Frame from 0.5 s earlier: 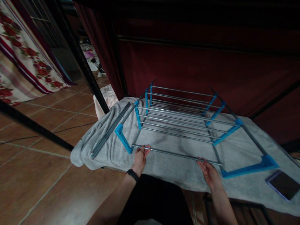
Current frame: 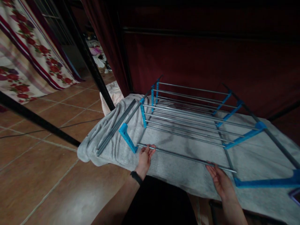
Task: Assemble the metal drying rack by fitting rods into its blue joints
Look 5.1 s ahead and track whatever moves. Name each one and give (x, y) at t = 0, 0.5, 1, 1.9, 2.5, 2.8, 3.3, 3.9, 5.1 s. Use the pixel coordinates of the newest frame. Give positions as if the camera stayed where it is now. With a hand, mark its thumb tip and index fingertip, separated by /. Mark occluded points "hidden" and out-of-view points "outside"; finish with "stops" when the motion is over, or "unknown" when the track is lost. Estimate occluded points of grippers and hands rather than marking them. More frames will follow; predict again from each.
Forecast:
right hand: (214, 166)/(214, 166) (215, 167)/(215, 166) (217, 162)/(217, 164) (219, 164)/(217, 163) (220, 164)/(219, 165) (218, 163)/(218, 166) (218, 163)/(218, 166) (217, 163)/(218, 165) (215, 166)/(216, 166)

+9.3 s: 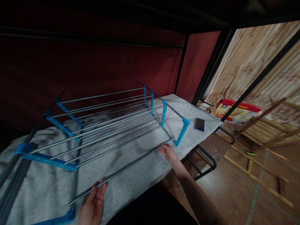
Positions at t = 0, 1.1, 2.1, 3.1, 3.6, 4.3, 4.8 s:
silver metal rod: (134, 163) (135, 163) (135, 163) (139, 170) (139, 177) (99, 131) (128, 175)
left hand: (97, 186)/(96, 185) (98, 186)/(95, 188) (98, 188)/(98, 184) (100, 189)/(100, 185) (107, 182)/(108, 178) (123, 183)/(121, 169) (121, 188)/(125, 177)

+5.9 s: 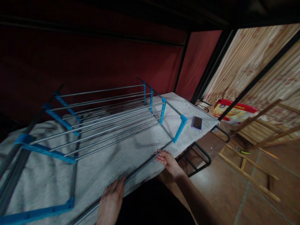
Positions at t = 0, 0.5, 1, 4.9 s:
silver metal rod: (135, 173) (132, 175) (143, 172) (129, 167)
left hand: (121, 187)/(125, 179) (118, 188)/(123, 180) (120, 192)/(126, 186) unknown

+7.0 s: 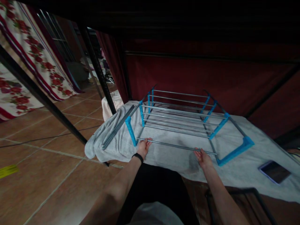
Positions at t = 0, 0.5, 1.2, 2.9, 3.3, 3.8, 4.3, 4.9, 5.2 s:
left hand: (145, 136)/(147, 135) (145, 136)/(147, 136) (150, 141)/(151, 138) (151, 140)/(150, 140) (151, 141)/(150, 140) (151, 139)/(149, 141) (151, 139)/(150, 141) (152, 141)/(151, 142) (154, 142)/(154, 143)

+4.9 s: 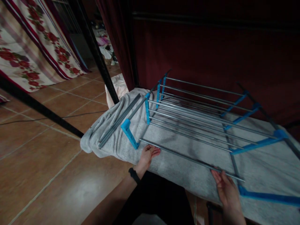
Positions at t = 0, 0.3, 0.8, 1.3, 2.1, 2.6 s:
silver metal rod: (184, 157) (185, 156) (185, 156) (184, 153) (200, 147) (233, 151)
left hand: (156, 146)/(155, 148) (159, 149)/(159, 149) (155, 149)/(162, 146) (152, 147)/(159, 144) (158, 140)/(160, 138) (177, 145)/(179, 142)
right hand: (221, 172)/(221, 174) (221, 172)/(222, 175) (222, 172)/(221, 175) (224, 170)/(225, 171) (282, 169)/(268, 163) (268, 159)/(256, 150)

